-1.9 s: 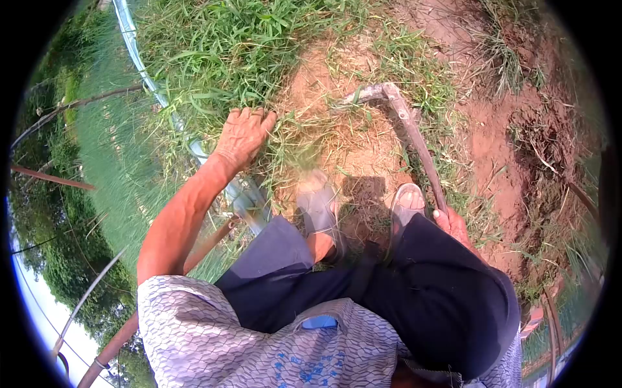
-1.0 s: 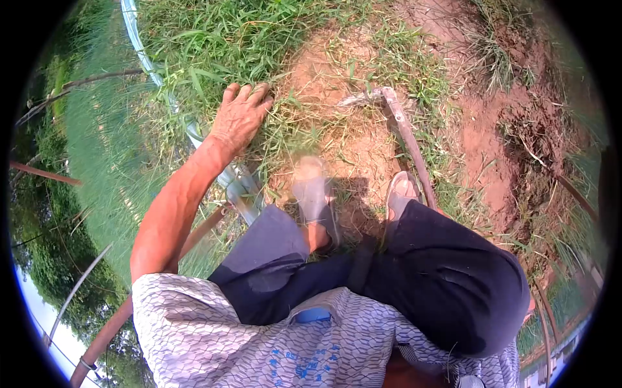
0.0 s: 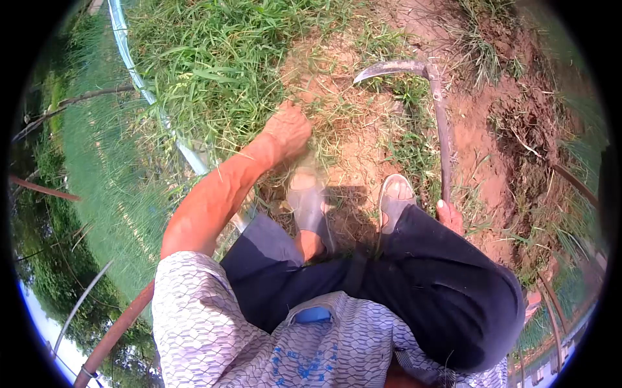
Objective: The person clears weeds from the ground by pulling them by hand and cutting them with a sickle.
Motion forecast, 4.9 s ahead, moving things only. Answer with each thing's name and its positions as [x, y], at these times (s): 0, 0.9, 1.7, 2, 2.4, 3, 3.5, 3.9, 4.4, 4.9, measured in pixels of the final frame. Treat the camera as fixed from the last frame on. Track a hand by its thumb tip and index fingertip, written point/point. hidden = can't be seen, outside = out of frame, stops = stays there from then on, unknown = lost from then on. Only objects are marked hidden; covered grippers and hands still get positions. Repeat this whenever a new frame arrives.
sickle with wooden handle: [441, 116] [410, 71] [374, 55] [417, 20] [351, 40] [332, 61] [335, 63] [347, 49] [356, 20] [373, 101]
left hand: [302, 130]/[298, 124] [269, 59]/[288, 32] [248, 60]/[242, 62] [237, 91]/[230, 94] [224, 149]/[218, 146] [256, 105]/[251, 93] [246, 126]/[241, 125] [253, 140]/[238, 123] [233, 80]/[225, 55] [256, 125]/[253, 129]
right hand: [440, 204]/[437, 213] [422, 151]/[418, 158] [392, 130]/[397, 137] [407, 81]/[404, 98] [378, 117]/[383, 125] [364, 129]/[376, 132] [368, 134]/[383, 137] [376, 138]/[384, 143] [411, 104]/[422, 109] [415, 167]/[427, 160]

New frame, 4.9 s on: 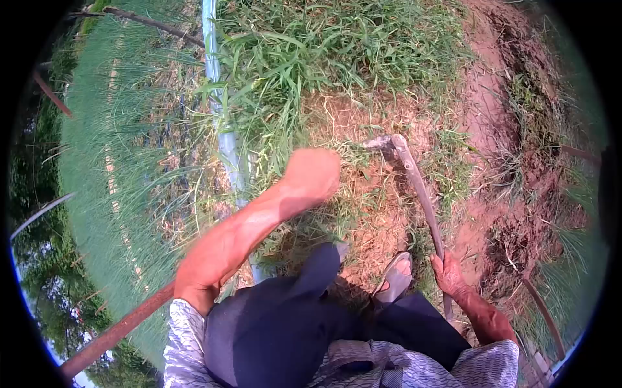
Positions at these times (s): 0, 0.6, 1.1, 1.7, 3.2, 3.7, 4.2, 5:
sickle with wooden handle: [418, 184] [387, 135] [428, 149] [402, 133] [405, 126] [423, 140] [408, 173] [409, 180]
bundle of cut weeds: [326, 211] [309, 205] [309, 205] [309, 205] [345, 235] [361, 240] [360, 263] [361, 265]
left hand: [325, 169]/[319, 170] [298, 126]/[290, 98] [312, 133]/[311, 133] [314, 181]/[311, 177] [335, 220]/[323, 219] [337, 258]/[326, 245] [341, 289]/[334, 275] [344, 289]/[340, 272]
right hand: [428, 255]/[437, 251] [407, 211]/[414, 211] [438, 228]/[442, 233] [423, 217]/[430, 218] [424, 214]/[430, 215] [432, 232]/[437, 235] [434, 256]/[443, 256] [432, 255]/[441, 252]

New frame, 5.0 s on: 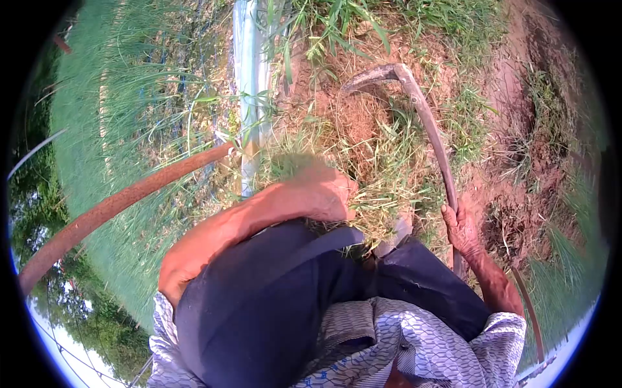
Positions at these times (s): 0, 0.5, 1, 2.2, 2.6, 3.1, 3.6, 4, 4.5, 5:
sickle with wooden handle: [429, 121] [426, 121] [449, 123] [461, 147] [450, 202] [457, 213] [484, 156] [493, 174] [500, 164] [510, 136]
bundle of cut weeds: [374, 192] [358, 166] [362, 161] [400, 195] [401, 219] [399, 228] outside [388, 111] [400, 148] [400, 148]
left hand: [351, 218]/[346, 199] [326, 144]/[318, 114] [328, 153]/[311, 150] [373, 216]/[372, 199] [364, 235]/[365, 219] [371, 231]/[368, 211] [343, 62]/[325, 30] [359, 182]/[372, 159] [380, 218]/[394, 182] [416, 153]/[414, 133]
right hand: [443, 204]/[450, 205] [441, 205]/[445, 208] [451, 205]/[450, 210] [438, 233]/[436, 235] [432, 252]/[432, 252] [431, 251]/[432, 254] [453, 227]/[450, 234] [455, 242]/[451, 249] [459, 234]/[455, 239] [479, 217]/[477, 221]

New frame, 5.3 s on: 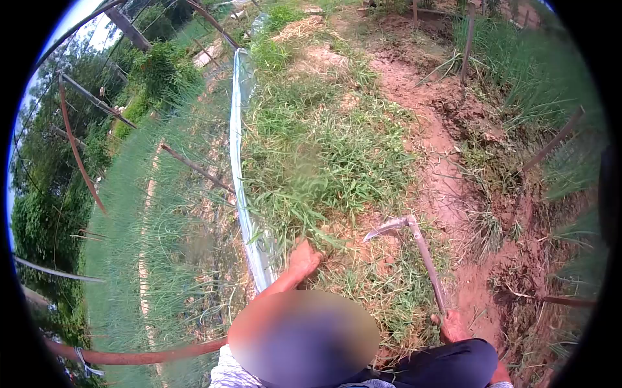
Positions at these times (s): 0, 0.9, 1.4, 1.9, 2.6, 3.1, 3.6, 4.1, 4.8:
sickle with wooden handle: [427, 256] [421, 248] [408, 242] [449, 234] [454, 259] [454, 238] [454, 220] [460, 226] [440, 188]
tuft of long green grass: [290, 213] [271, 189] [275, 200] [296, 187] [402, 179] [345, 198] [372, 183] [372, 183] hidden
left hand: [325, 250]/[316, 243] [292, 182]/[293, 186] [305, 203]/[309, 202] [320, 193]/[313, 183] [382, 197]/[382, 186] [353, 194]/[349, 200] [365, 177]/[355, 157] [361, 149]/[357, 142] [340, 204]/[335, 206]
right hand: [432, 319]/[439, 324] [422, 324]/[432, 326] [419, 304]/[427, 307] [435, 302]/[438, 304] [430, 320]/[433, 323] [435, 296]/[438, 299] [436, 281]/[440, 284] [436, 284]/[440, 288] [431, 245]/[431, 253]

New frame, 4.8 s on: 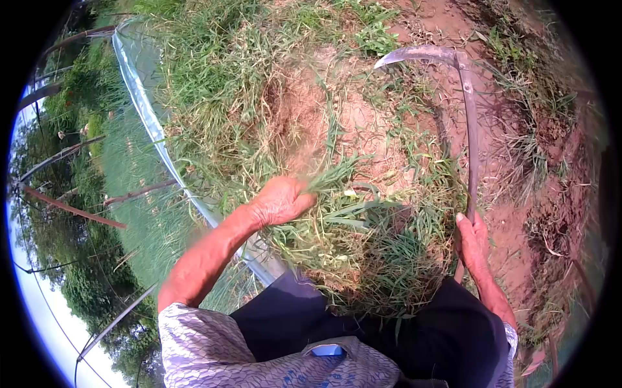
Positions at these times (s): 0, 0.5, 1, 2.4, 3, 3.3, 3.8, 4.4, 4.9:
sickle with wooden handle: [471, 116] [386, 105] [403, 158] [427, 141] [410, 129] [434, 182] [387, 182] [380, 152] [388, 185]
left hand: [313, 192]/[310, 186] [296, 136]/[294, 104] [285, 166]/[279, 166] [248, 195]/[240, 178] [294, 197]/[294, 193] [281, 209]/[278, 201] [259, 197]/[256, 196] [236, 190]/[231, 189] [267, 226]/[261, 217]
right hand: [459, 217]/[460, 222] [418, 193]/[424, 193] [435, 223]/[444, 221] [453, 234]/[461, 230] [435, 229]/[443, 226] [454, 263]/[462, 258] [429, 252]/[437, 247] [420, 230]/[428, 224] [434, 248]/[440, 242]

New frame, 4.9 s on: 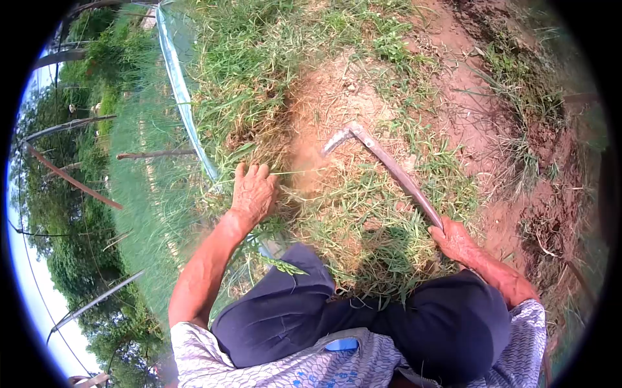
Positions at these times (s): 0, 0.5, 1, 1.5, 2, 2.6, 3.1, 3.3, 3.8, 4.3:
sickle with wooden handle: [391, 165] [426, 108] [426, 133] [426, 142] [428, 154] [420, 64] [418, 134] [406, 65] [407, 59] [412, 64]
left hand: [277, 190]/[272, 182] [327, 200]/[327, 169] [339, 65]/[317, 25] [336, 38]/[334, 35] [303, 116]/[290, 128] [293, 55]/[290, 42] [273, 116]/[277, 114] [290, 95]/[279, 92] [307, 43]/[300, 46] [286, 56]/[278, 59]
right hand: [432, 225]/[438, 223] [464, 194]/[468, 199] [465, 210]/[471, 214] [466, 217]/[468, 216] [446, 230]/[452, 239] [428, 138]/[434, 157] [441, 202]/[447, 209] [420, 138]/[426, 151] [413, 134]/[419, 147] [416, 142]/[422, 151]

